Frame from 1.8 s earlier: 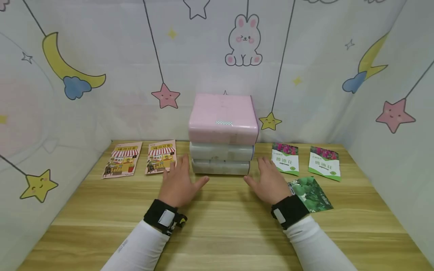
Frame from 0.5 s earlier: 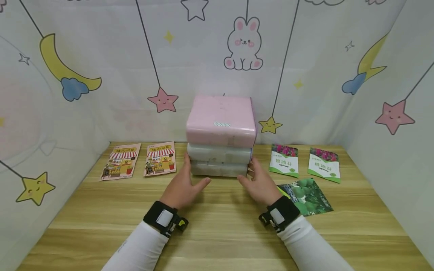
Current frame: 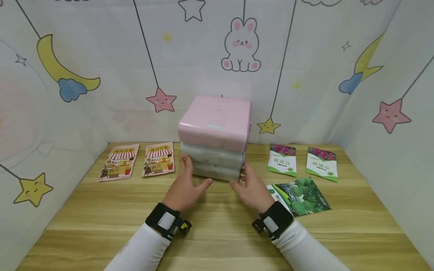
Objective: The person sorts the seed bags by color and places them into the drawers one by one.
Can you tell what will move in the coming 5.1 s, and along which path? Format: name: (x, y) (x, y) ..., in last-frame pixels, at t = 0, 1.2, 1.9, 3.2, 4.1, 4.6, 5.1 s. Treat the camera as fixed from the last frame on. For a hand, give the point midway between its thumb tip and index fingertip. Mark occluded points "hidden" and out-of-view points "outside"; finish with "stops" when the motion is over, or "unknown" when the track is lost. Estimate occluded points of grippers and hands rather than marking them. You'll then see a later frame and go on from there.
pink three-drawer storage box: (216, 137) (216, 140) (219, 140) (227, 137) (228, 135) stops
purple drawer with ring pull: hidden (244, 138) (237, 141) (228, 142) (228, 139) stops
left hand: (196, 165) (203, 165) (200, 158) (196, 151) (196, 147) stops
right hand: (230, 169) (215, 181) (222, 178) (247, 159) (246, 157) (241, 155) (226, 148)

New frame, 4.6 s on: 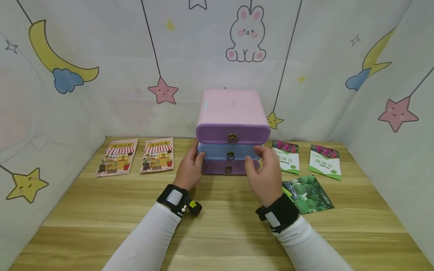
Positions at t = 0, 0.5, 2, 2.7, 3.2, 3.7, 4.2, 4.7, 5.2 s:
right hand: (245, 153) (230, 145) (228, 144) (229, 144) (229, 145) (229, 146) (229, 149) (229, 153) (230, 156)

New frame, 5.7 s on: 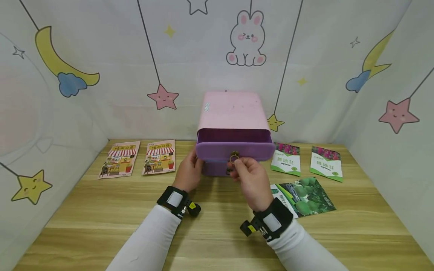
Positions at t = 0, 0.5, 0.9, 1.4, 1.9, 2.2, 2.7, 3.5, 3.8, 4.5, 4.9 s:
purple drawer with ring pull: (235, 145) (235, 147) (235, 148) (235, 150) (235, 151) (235, 152) (235, 153) stops
right hand: (231, 162) (231, 166) (231, 168) (231, 171) (231, 173) (231, 175) (229, 179) (229, 182) stops

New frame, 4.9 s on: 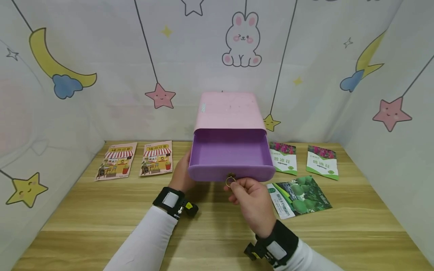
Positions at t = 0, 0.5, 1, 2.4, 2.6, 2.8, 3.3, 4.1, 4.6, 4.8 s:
green gourd seed bag: (298, 196) (298, 196) (298, 196) (295, 198) (295, 198) (295, 198) (295, 197) (301, 181) (308, 157) (313, 147)
left hand: (197, 152) (199, 152) (196, 147) (178, 146) (178, 146) unknown
right hand: (227, 185) (227, 192) (246, 198) (303, 197) (303, 196) (302, 196) (303, 196) (313, 165) (317, 149) (322, 139)

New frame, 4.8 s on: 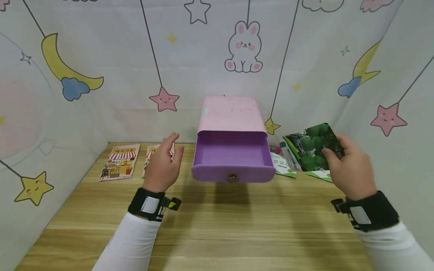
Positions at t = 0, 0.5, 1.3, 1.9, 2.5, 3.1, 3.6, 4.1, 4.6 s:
green gourd seed bag: (312, 149) (311, 126) (263, 124) (235, 149) (229, 139) (225, 132) (236, 136) (250, 145) (251, 157)
left hand: (179, 140) (179, 136) (185, 134) (204, 144) (195, 146) (193, 147) (192, 140) (184, 135) (184, 135)
right hand: (320, 142) (325, 120) (281, 113) (250, 129) (252, 131) (238, 152) (249, 139) (257, 138) (259, 148)

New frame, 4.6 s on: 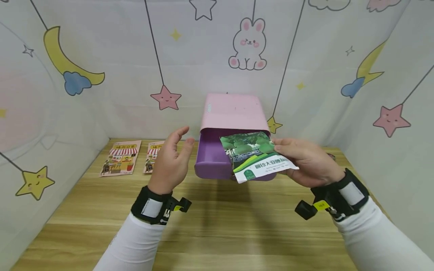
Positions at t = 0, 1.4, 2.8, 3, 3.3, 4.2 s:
green gourd seed bag: (256, 156) (244, 149) (242, 148) (242, 148) (241, 148) (237, 148)
right hand: (263, 146) (259, 140) (253, 146) (250, 147) (247, 148) (247, 171)

